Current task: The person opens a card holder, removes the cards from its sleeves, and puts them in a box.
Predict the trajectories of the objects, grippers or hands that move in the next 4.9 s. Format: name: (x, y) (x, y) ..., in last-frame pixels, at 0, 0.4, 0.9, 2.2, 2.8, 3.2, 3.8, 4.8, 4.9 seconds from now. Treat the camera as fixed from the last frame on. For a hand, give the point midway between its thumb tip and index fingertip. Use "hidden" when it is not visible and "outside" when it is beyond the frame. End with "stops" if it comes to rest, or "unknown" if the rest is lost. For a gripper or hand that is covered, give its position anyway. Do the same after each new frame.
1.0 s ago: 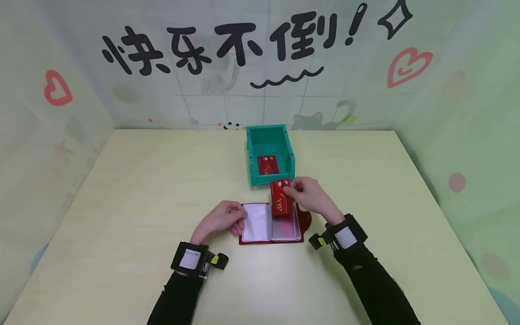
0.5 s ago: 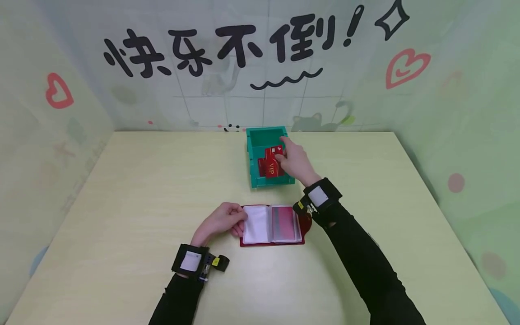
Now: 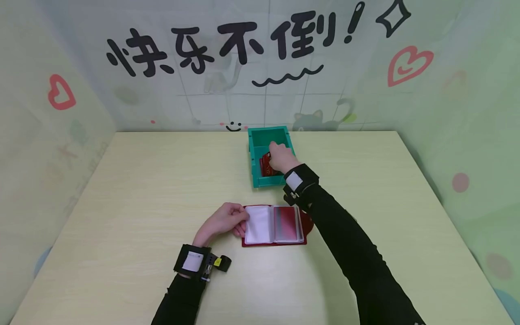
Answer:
red VIP card: hidden hidden hidden (286, 218) (285, 220) (282, 218) (263, 223) (257, 222) (258, 223)
left hand: (246, 217) (246, 219) (245, 218) (255, 206) (273, 205) (271, 201) (265, 205) (249, 218) (249, 217)
right hand: (268, 154) (266, 160) (264, 163) (284, 209) (287, 207) (284, 205) (266, 212) stops

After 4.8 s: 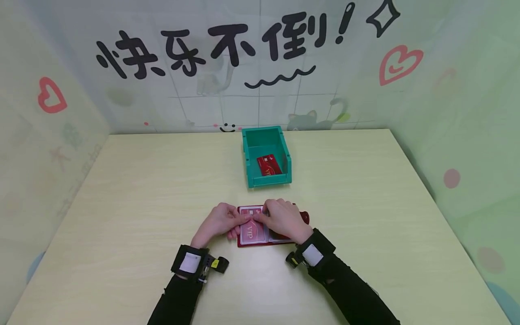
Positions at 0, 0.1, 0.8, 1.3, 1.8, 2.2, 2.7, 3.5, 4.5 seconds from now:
red VIP card: (252, 225) (252, 225) (252, 224) (254, 225) (256, 226) (258, 225) (264, 224) (277, 197) (264, 165)
right hand: (257, 215) (257, 215) (257, 216) (257, 219) (261, 219) (262, 218) (267, 217) (276, 189) (261, 154)

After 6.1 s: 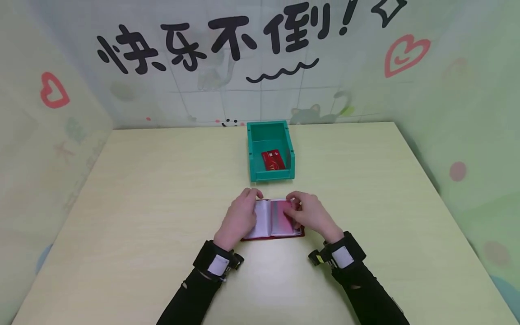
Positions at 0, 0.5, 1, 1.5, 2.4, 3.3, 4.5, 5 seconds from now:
red VIP card: (283, 218) (283, 218) (282, 216) (279, 216) (257, 218) stops
left hand: (255, 202) (270, 200) (269, 199) (267, 198) (253, 206) (249, 214) stops
right hand: (281, 204) (281, 204) (284, 199) (284, 200) (283, 203) (262, 210) (264, 208) (266, 206)

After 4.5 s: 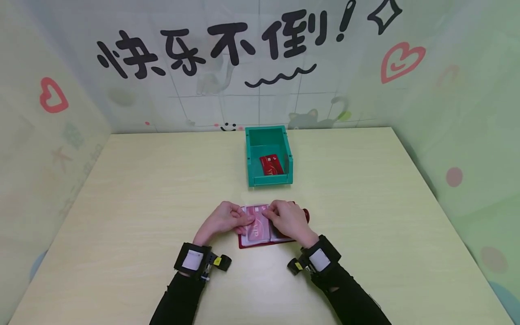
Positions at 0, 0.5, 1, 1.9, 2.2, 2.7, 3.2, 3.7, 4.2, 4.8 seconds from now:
red VIP card: (258, 224) (259, 223) (259, 224) (269, 222) (275, 220) (283, 192) (275, 164) (268, 160) (266, 165) (267, 165)
right hand: (262, 212) (265, 210) (263, 213) (270, 213) (273, 215) (280, 187) (272, 154) (264, 150) (264, 159) (263, 163)

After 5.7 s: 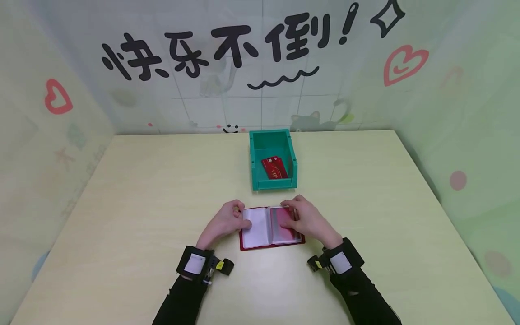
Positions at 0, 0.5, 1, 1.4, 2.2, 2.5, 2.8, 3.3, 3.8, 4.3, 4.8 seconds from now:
red VIP card: (283, 225) (283, 225) (283, 225) (282, 224) (265, 223) (259, 223) (256, 225) (257, 226) (259, 226) stops
left hand: (245, 216) (254, 218) (267, 214) (267, 213) (262, 203) (258, 207) (251, 212) (246, 220) stops
right hand: (277, 213) (278, 212) (279, 210) (280, 204) (284, 205) (280, 208) (270, 219) (263, 220) (264, 219) stops

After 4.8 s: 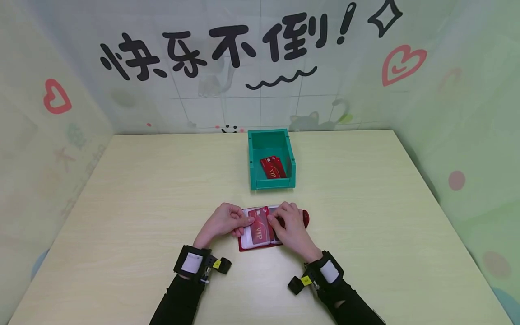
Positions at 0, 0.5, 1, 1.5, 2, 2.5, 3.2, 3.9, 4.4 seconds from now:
red VIP card: (260, 226) (264, 225) (271, 224) (278, 218) (282, 199) (280, 167) (272, 159) (269, 166) (267, 166)
right hand: (265, 219) (267, 220) (272, 217) (278, 207) (284, 189) (279, 159) (269, 156) (266, 163) (264, 164)

